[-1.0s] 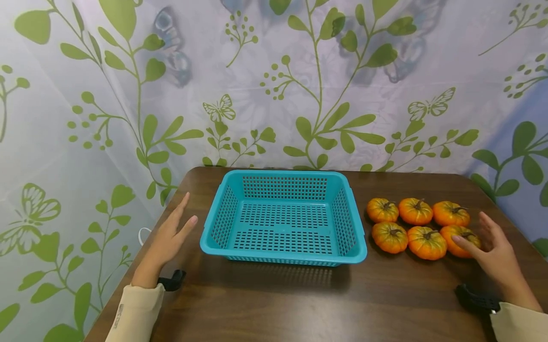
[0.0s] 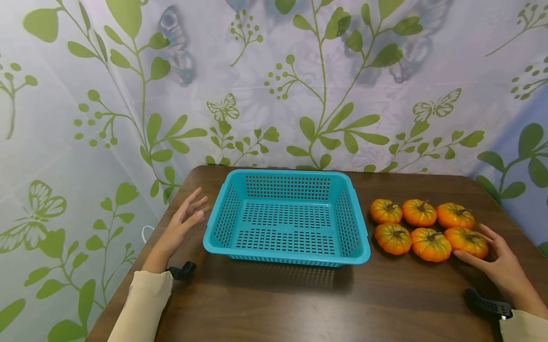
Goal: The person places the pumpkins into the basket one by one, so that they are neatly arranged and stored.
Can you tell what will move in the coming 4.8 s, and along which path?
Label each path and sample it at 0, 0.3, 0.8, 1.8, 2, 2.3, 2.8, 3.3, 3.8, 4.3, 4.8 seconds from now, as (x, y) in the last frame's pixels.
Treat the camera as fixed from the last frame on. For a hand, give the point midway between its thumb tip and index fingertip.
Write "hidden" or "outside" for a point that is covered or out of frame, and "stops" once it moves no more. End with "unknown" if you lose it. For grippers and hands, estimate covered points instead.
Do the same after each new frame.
small orange pumpkin: (467, 243) (467, 243) (467, 243) (468, 242) (469, 241) (470, 237) (459, 222) (449, 219) (433, 216) (414, 212) (396, 208)
left hand: (204, 200) (207, 199) (214, 200) (222, 197) (224, 198) (226, 198) stops
right hand: (478, 234) (479, 237) (479, 239) (482, 237) (483, 236) (483, 231) (471, 222) (458, 216) (443, 215) (426, 211) (407, 207)

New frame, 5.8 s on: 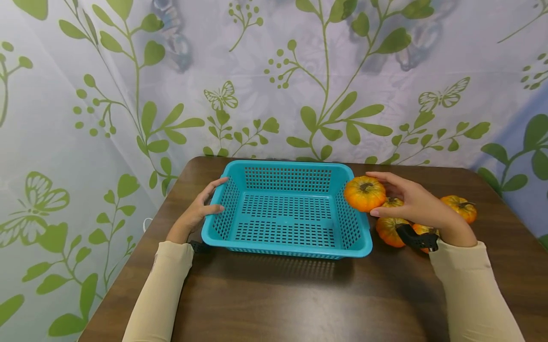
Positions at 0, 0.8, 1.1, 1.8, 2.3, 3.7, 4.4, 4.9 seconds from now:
small orange pumpkin: (365, 194) (337, 191) (325, 190) (294, 190) (282, 187) (267, 196) (256, 196) (251, 194)
right hand: (374, 193) (346, 189) (334, 187) (301, 187) (290, 185) (274, 194) (263, 194) (260, 193)

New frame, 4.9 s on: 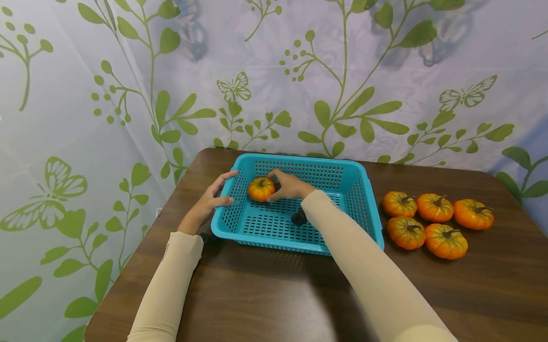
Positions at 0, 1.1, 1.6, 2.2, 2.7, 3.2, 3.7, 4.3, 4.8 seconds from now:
right hand: (270, 188) (274, 182) (272, 175) (277, 171) (291, 165) (308, 166) (328, 173) (357, 177) (371, 187)

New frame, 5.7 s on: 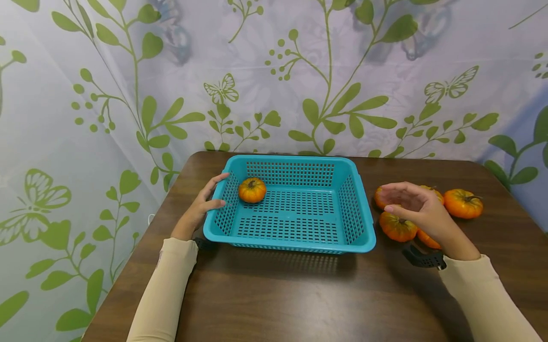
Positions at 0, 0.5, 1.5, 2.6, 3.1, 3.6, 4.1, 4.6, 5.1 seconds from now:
small orange pumpkin: (432, 235) (432, 235) (432, 235) (432, 235) (441, 233) (441, 233) (443, 230) (444, 227) (448, 221)
right hand: (389, 200) (406, 207) (447, 209) (453, 223) (444, 227) (446, 227) (447, 227) (450, 222) (453, 216)

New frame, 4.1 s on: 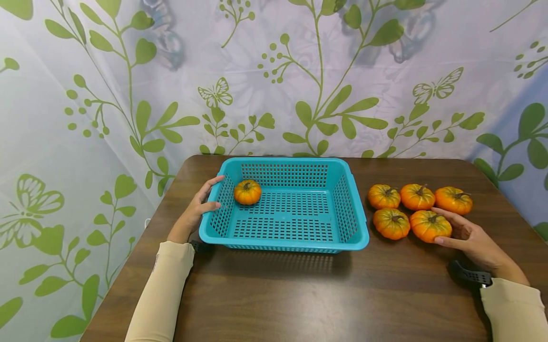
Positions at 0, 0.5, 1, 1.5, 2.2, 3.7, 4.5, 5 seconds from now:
small orange pumpkin: (431, 226) (432, 223) (435, 217) (432, 207) (413, 201) (371, 191) (350, 193) (335, 192)
right hand: (438, 223) (441, 219) (443, 213) (440, 205) (423, 198) (379, 189) (358, 191) (342, 190)

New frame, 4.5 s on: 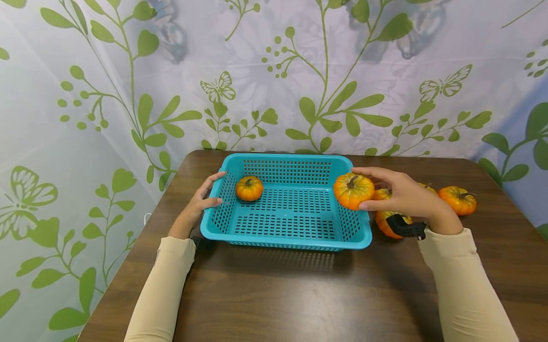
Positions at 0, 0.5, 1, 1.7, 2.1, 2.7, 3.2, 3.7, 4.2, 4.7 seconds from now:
small orange pumpkin: (354, 191) (338, 190) (318, 183) (297, 179) (291, 179) (283, 183) (278, 188) stops
right hand: (362, 189) (345, 188) (325, 181) (306, 177) (299, 176) (289, 181) (284, 186) stops

